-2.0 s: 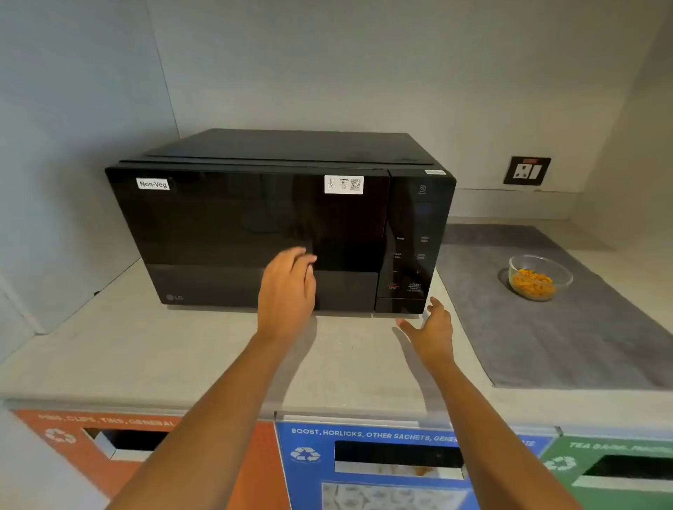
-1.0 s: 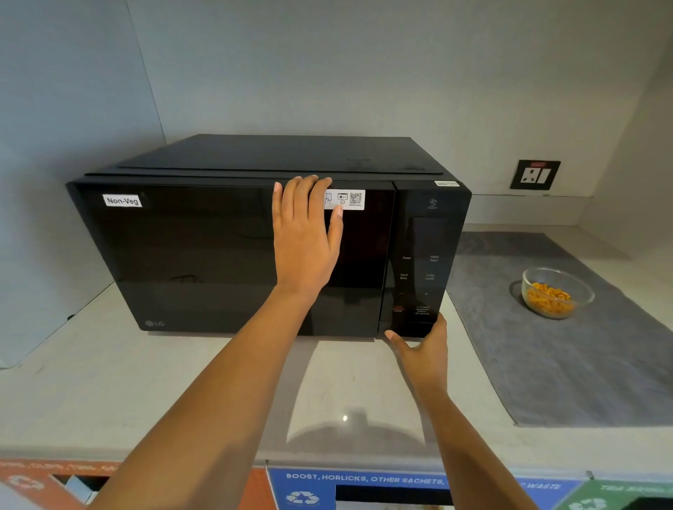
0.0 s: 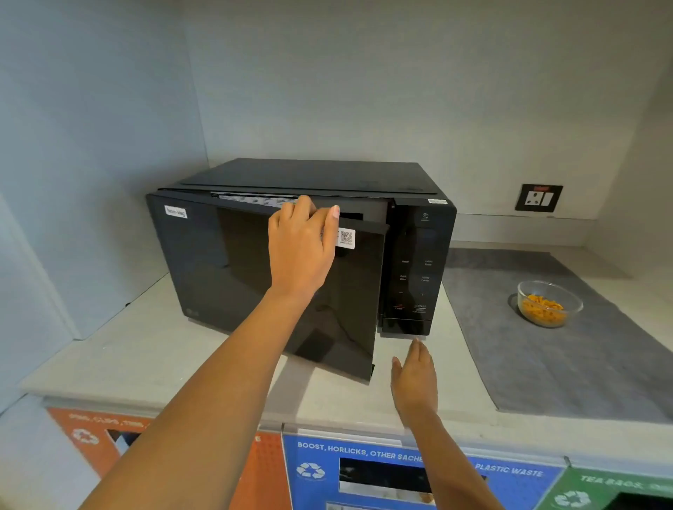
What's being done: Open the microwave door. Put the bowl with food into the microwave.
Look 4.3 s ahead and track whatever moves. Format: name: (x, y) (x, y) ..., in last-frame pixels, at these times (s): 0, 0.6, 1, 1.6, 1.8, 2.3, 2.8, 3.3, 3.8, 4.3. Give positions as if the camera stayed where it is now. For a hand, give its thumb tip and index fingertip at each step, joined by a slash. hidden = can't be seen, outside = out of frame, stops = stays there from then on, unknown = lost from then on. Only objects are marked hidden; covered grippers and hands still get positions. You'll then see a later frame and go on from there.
black microwave door: (263, 280) (215, 329) (123, 351) (51, 359) (48, 363) (48, 350) (62, 342) (112, 325) stops
left hand: (329, 206)/(328, 214) (222, 212)/(219, 237) (82, 251)/(90, 253) (54, 264)/(70, 256) (65, 260)/(82, 259) (57, 261)/(76, 256) (82, 246)/(91, 228) (296, 232)/(308, 231) (519, 291)/(525, 291) (527, 285)/(531, 297)
right hand: (393, 356)/(417, 339) (392, 361)/(405, 345) (390, 363)/(402, 347) (390, 363)/(402, 345) (389, 362)/(402, 345) (390, 362)/(403, 345) (394, 360)/(404, 345) (491, 305)/(498, 299) (550, 320)/(596, 301) (536, 329)/(562, 301)

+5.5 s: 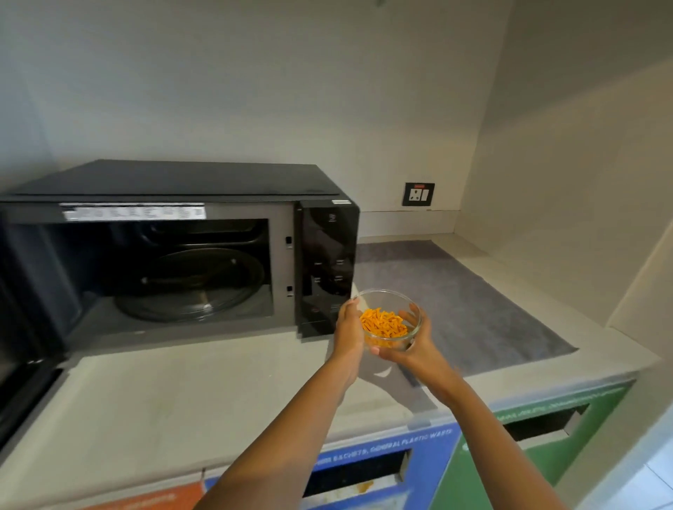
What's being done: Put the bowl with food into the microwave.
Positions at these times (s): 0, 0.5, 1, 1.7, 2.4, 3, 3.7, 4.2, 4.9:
glass bowl with orange food: (386, 321) (262, 321) (207, 281) (193, 256) (197, 265) stops
left hand: (355, 301)/(361, 300) (226, 305)/(234, 303) (176, 270)/(187, 270) (165, 242)/(172, 251) (169, 255)/(175, 259) (170, 253)/(177, 259) (166, 258)/(175, 261) (168, 257)/(177, 261) (165, 260)/(172, 261)
right hand: (368, 351)/(405, 300) (238, 360)/(279, 299) (191, 301)/(227, 257) (187, 267)/(195, 248) (193, 274)/(206, 254) (190, 274)/(203, 253) (192, 275)/(205, 253) (194, 274)/(207, 254) (199, 276)/(214, 251)

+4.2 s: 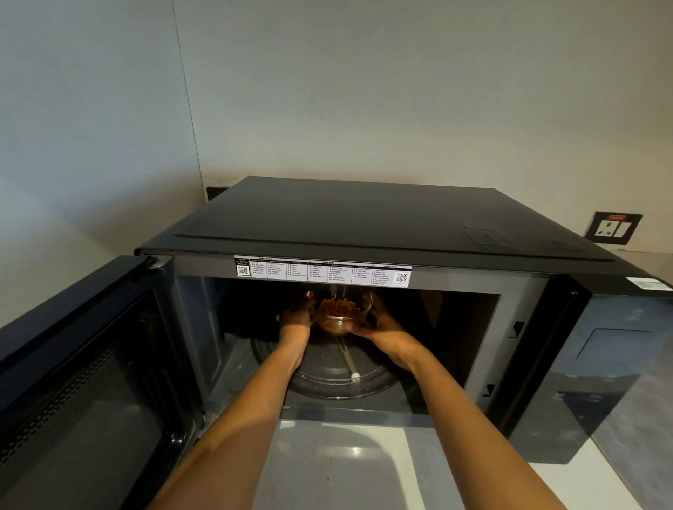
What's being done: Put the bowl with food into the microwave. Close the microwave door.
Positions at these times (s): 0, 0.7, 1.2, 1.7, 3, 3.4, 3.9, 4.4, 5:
black microwave door: (86, 397) (86, 397) (86, 397) (86, 397) outside outside (370, 454) (358, 398) (351, 390)
left hand: (309, 295)/(314, 297) (307, 300)/(310, 298) (310, 314)/(318, 307) (177, 352)/(194, 314) outside (379, 381)/(338, 345) (449, 341)/(387, 293) (480, 332)/(381, 274) (470, 327)/(378, 274)
right hand: (343, 327)/(354, 298) (348, 330)/(362, 295) (378, 345)/(383, 324) (471, 475)/(461, 447) outside outside/(533, 500) outside/(538, 485) stops

